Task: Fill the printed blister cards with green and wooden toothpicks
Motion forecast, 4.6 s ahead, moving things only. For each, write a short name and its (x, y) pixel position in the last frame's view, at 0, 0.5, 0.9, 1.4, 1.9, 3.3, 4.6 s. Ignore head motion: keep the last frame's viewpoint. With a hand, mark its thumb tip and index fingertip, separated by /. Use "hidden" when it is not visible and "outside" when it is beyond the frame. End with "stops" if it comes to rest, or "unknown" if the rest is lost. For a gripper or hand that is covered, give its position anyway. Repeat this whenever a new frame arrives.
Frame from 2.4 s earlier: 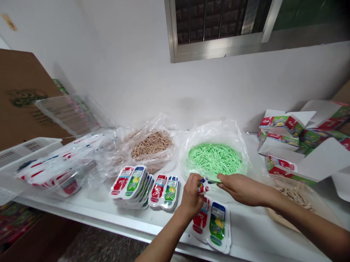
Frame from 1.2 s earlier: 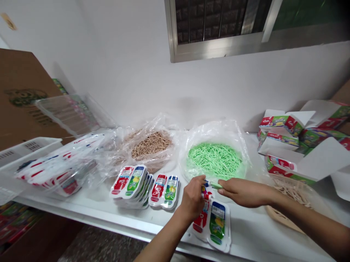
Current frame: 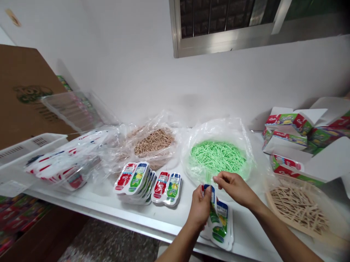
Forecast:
red and green printed blister card: (211, 205) (212, 204) (214, 206) (214, 206) (213, 205) (215, 192) (228, 184)
bunch of green toothpicks: (208, 178) (210, 180) (211, 180) (211, 181) (211, 181) (219, 180) hidden
left hand: (211, 186)/(214, 191) (214, 189)/(215, 194) (216, 189)/(218, 191) (215, 190)/(218, 190) (214, 190)/(217, 191) (220, 190)/(222, 191) (230, 184)/(227, 188)
right hand: (215, 177)/(220, 187) (214, 179)/(214, 184) (217, 184)/(215, 183) (218, 184)/(220, 189) (216, 183)/(215, 185) (221, 174)/(217, 175) (310, 212)/(303, 210)

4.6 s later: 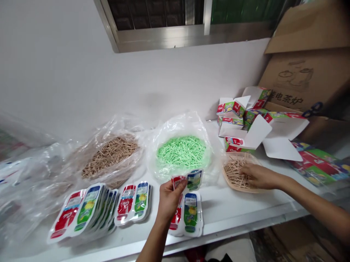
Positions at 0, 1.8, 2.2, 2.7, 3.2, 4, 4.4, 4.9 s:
red and green printed blister card: (186, 182) (188, 164) (210, 145) (204, 152) (189, 156) (177, 161) (176, 162) (173, 172)
bunch of wooden toothpicks: hidden hidden (222, 156) (209, 158) (201, 161) (187, 166) (182, 169) (186, 166)
left hand: (187, 182)/(187, 185) (188, 160)/(190, 164) (209, 146)/(213, 150) (205, 153)/(208, 156) (189, 157)/(192, 159) (178, 161)/(180, 167) (170, 162)/(174, 166) (174, 171)/(177, 175)

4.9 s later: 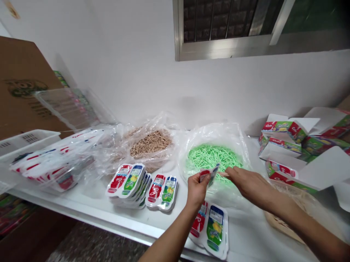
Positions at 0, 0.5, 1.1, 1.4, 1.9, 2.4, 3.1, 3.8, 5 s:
red and green printed blister card: (209, 175) (206, 186) (216, 216) (218, 215) (217, 220) (216, 221) (216, 225) (220, 227) (194, 194)
bunch of wooden toothpicks: (223, 175) (215, 182) (211, 186) (208, 182) (209, 182) (210, 184) (211, 185) (212, 186) hidden
left hand: (212, 175)/(213, 180) (209, 185)/(210, 189) (212, 193)/(214, 198) (213, 192)/(216, 194) (215, 193)/(217, 195) (214, 193)/(217, 197) (216, 196)/(220, 200) (215, 196)/(218, 201) (194, 199)/(194, 195)
right hand: (232, 180)/(226, 181) (222, 190)/(213, 181) (215, 185)/(211, 186) (213, 184)/(216, 190) (213, 183)/(213, 189) (216, 185)/(213, 186) (215, 185)/(211, 187) (220, 190)/(222, 195) (211, 191)/(204, 186)

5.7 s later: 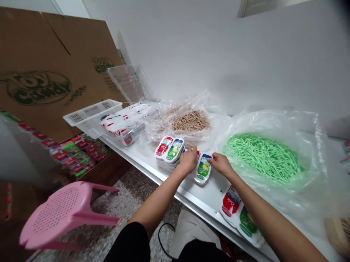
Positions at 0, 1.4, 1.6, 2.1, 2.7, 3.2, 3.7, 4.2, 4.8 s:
red and green printed blister card: (241, 213) (246, 193) (252, 202) (272, 206) (233, 168) (262, 131) (270, 134) (257, 141) (253, 154)
bunch of green toothpicks: hidden hidden hidden hidden hidden (264, 151) (277, 146) (274, 153) (277, 158)
left hand: (195, 160)/(196, 151) (237, 188)/(242, 188) (247, 197)/(244, 190) (285, 202)/(272, 205) (236, 160)/(234, 164) (259, 130)/(261, 135) (260, 133)/(264, 136) (251, 138)/(253, 143) (253, 155)/(249, 162)
right hand: (208, 159)/(212, 163) (257, 192)/(251, 186) (267, 196)/(265, 201) (292, 185)/(287, 194) (251, 157)/(252, 155) (264, 158)/(260, 158) (285, 141)/(271, 142) (276, 152)/(273, 154) (277, 161)/(278, 166)

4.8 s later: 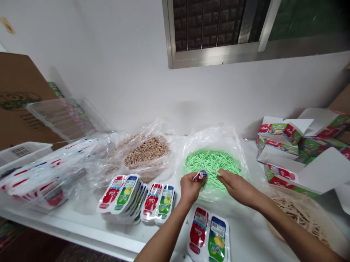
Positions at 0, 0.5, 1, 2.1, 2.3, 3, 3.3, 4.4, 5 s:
red and green printed blister card: (200, 178) (203, 191) (210, 203) (202, 222) (204, 226) (205, 224) (206, 224) (208, 225) (209, 228)
bunch of green toothpicks: (218, 175) (212, 186) hidden (205, 197) (204, 192) (205, 194) (204, 192) (207, 195) (209, 196)
left hand: (203, 178)/(202, 185) (198, 193)/(205, 190) (202, 206)/(210, 199) (206, 202)/(207, 206) (211, 206)/(210, 212) (210, 205)/(210, 212) (209, 205)/(211, 211) (213, 210)/(216, 214) (214, 211)/(217, 217)
right hand: (218, 178)/(221, 182) (215, 193)/(219, 194) (225, 203)/(212, 195) (210, 199)/(208, 199) (209, 196)/(207, 195) (209, 196)/(210, 204) (212, 199)/(214, 205) (215, 198)/(217, 204) (217, 197)/(217, 204)

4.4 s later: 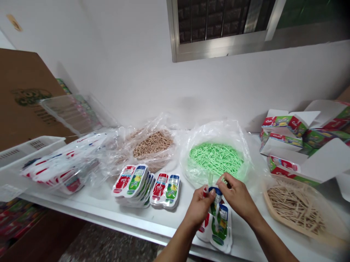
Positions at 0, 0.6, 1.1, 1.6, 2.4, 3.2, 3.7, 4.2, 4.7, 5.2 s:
red and green printed blister card: (212, 205) (213, 207) (216, 205) (207, 190) (211, 182) (213, 182) (224, 166) (299, 162) (288, 160) (281, 163)
bunch of wooden toothpicks: hidden hidden hidden hidden hidden hidden (296, 179) (298, 181) (301, 182) (307, 182)
left hand: (217, 191)/(219, 196) (218, 192)/(220, 198) (221, 194)/(219, 202) (213, 187)/(213, 186) (213, 183)/(208, 185) (214, 181)/(211, 183) (224, 166)/(224, 167) (292, 164)/(299, 161) (286, 160)/(288, 161) (280, 160)/(282, 167)
right hand: (218, 183)/(220, 188) (220, 181)/(220, 187) (219, 174)/(216, 176) (243, 154)/(239, 156) (301, 191)/(304, 194) (295, 189)/(295, 190) (295, 180)/(287, 179) (291, 186)/(286, 185) (314, 178)/(303, 176) (306, 176)/(298, 177)

